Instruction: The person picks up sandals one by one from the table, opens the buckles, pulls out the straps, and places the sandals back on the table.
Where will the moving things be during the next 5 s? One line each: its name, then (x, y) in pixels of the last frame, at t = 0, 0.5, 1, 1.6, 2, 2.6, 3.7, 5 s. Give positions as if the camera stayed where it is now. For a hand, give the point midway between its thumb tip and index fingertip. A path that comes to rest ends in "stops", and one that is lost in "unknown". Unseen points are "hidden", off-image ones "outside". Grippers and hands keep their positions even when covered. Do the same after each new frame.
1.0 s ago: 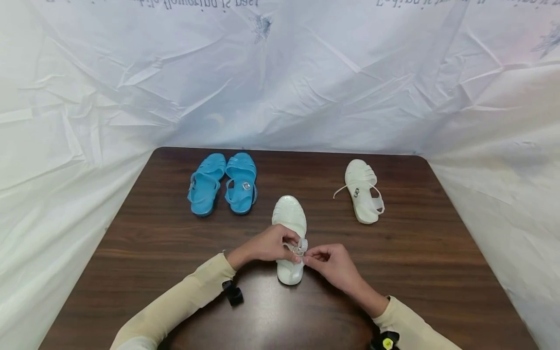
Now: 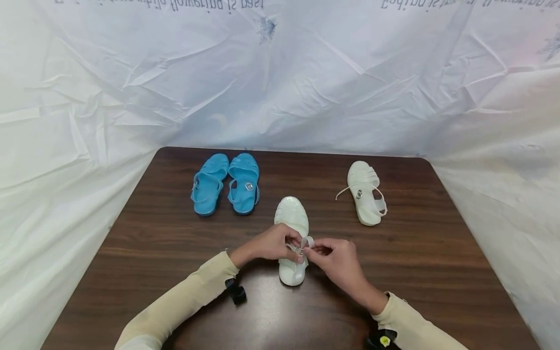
left hand: (306, 258) (306, 258) (303, 251) (299, 248) (298, 252) (295, 243) (284, 244) (291, 254)
right hand: (307, 251) (321, 255) (328, 270) (298, 252) (299, 255) stops

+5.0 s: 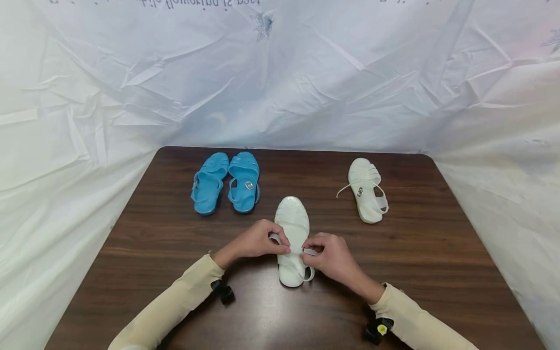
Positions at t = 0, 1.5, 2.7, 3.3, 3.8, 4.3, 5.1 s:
left hand: (291, 252) (293, 252) (294, 254) (292, 234) (306, 228) (292, 225) (289, 259)

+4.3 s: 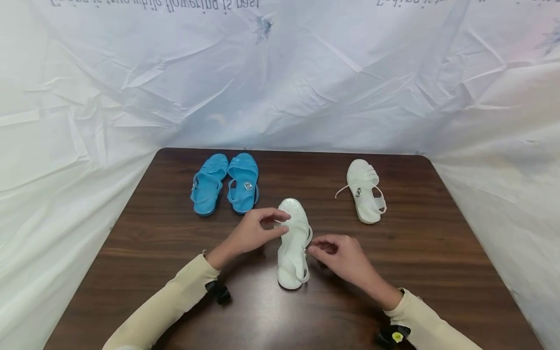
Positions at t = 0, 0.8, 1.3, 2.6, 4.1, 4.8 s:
white sandal: (293, 243) (292, 244) (292, 244) (339, 198) (407, 188) (399, 192)
left hand: (291, 225) (288, 259) (289, 262) (337, 212) (365, 206) (365, 207)
right hand: (311, 250) (301, 256) (303, 254) (359, 204) (429, 192) (421, 193)

